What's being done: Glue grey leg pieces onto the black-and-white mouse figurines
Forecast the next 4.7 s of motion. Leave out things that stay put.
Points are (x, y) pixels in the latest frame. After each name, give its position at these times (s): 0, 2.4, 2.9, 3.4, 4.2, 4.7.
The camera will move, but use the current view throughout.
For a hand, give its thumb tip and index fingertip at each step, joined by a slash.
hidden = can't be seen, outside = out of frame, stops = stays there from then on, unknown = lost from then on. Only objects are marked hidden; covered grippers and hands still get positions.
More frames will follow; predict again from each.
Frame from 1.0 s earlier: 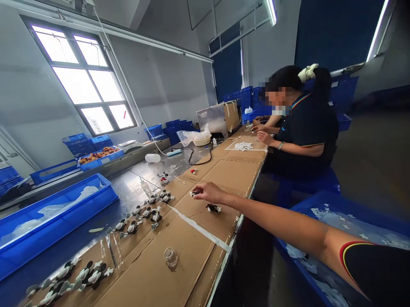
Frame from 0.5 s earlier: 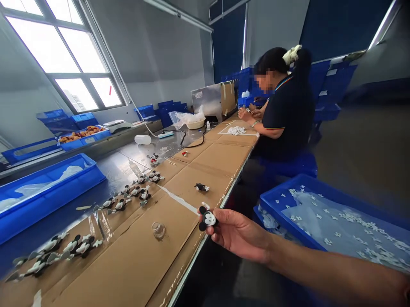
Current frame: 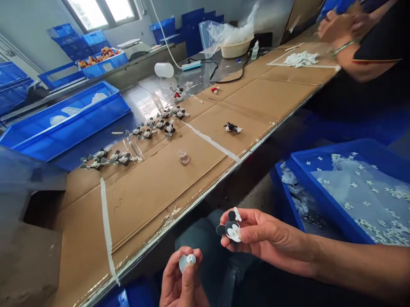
black-and-white mouse figurine: (231, 229) (227, 257) (222, 246) (227, 249) (229, 252) (220, 250)
grey leg piece: (186, 263) (218, 279) hidden hidden (216, 269) hidden
left hand: (188, 261)/(179, 253) (226, 265)/(218, 260) unknown
right hand: (234, 234)/(223, 222) (235, 263)/(233, 247) (222, 248)/(220, 245) (219, 232)/(228, 261) (224, 240)/(231, 261) (221, 269)/(225, 250)

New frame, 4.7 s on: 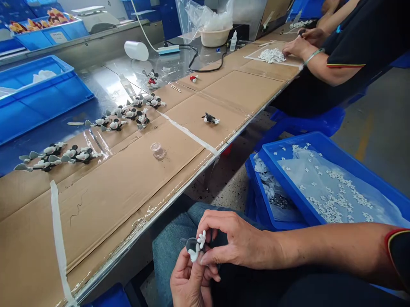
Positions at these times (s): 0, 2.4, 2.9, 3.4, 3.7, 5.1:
black-and-white mouse figurine: (197, 246) (158, 137) (154, 143) (151, 145) (151, 145) (181, 179)
right hand: (199, 266)/(203, 246) (156, 142)/(154, 138) (154, 146)/(149, 143) (152, 147)/(145, 147) (152, 148)/(146, 147) (181, 188)/(168, 173)

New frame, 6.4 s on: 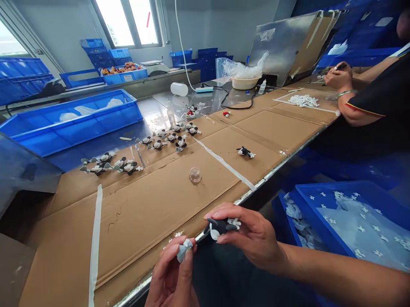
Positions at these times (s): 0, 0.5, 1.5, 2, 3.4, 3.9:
black-and-white mouse figurine: (222, 227) (205, 217) (203, 221) (202, 223) stops
grey leg piece: (184, 250) (184, 238) (186, 237) (187, 236) stops
left hand: (192, 248)/(179, 248) (191, 236)/(181, 238) (193, 231)/(181, 233) (195, 232)/(183, 234) (195, 232)/(185, 232) (197, 232)/(189, 232)
right hand: (217, 242)/(212, 221) (203, 232)/(199, 211) (200, 239)/(196, 217) (199, 239)/(195, 218) (200, 241)/(197, 219) (200, 244)/(198, 220)

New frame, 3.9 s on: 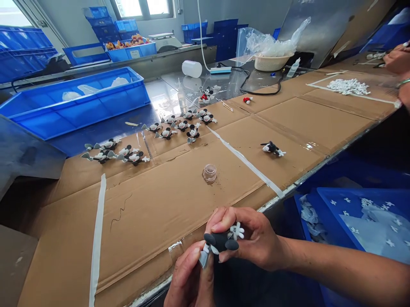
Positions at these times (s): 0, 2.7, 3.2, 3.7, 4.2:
black-and-white mouse figurine: (222, 241) outside outside (252, 281) (223, 260)
grey leg piece: (204, 256) hidden hidden outside (206, 291)
right hand: (218, 266)/(218, 236) outside outside outside/(241, 269) (207, 282)/(216, 264)

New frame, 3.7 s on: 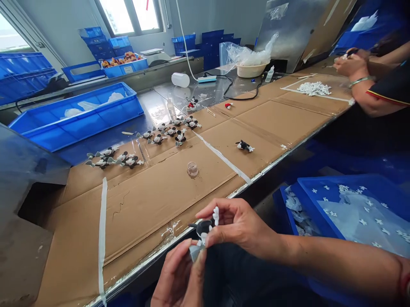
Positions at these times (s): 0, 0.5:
black-and-white mouse figurine: (205, 228) (192, 222)
grey leg piece: (196, 251) (182, 246)
left hand: (203, 247)/(188, 239) (192, 247)/(178, 239)
right hand: (203, 251)/(202, 225) (175, 229)/(190, 228)

